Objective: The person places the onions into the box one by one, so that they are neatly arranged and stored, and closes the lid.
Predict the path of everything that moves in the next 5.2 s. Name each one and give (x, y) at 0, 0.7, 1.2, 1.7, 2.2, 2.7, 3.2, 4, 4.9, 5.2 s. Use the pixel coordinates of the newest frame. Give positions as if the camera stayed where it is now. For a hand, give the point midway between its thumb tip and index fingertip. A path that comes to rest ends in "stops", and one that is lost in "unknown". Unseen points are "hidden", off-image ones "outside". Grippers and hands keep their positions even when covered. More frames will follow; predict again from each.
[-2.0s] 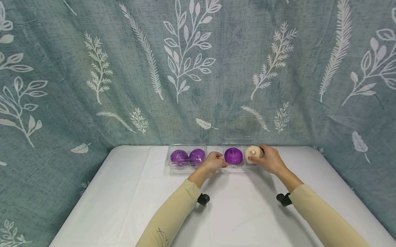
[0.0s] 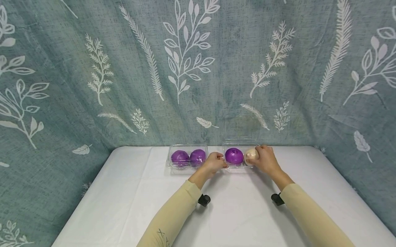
right hand: (254, 153) (256, 150) (264, 139) (265, 128) (265, 126) (266, 126) (267, 128) (269, 135) (270, 142) (269, 147)

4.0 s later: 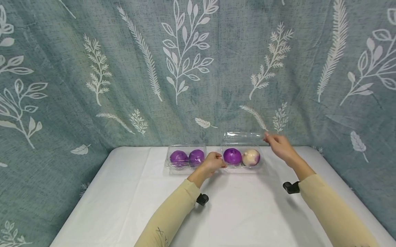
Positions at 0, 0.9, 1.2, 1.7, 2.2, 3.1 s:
right hand: (267, 135) (268, 142) (267, 147) (265, 154) (268, 155) (267, 160)

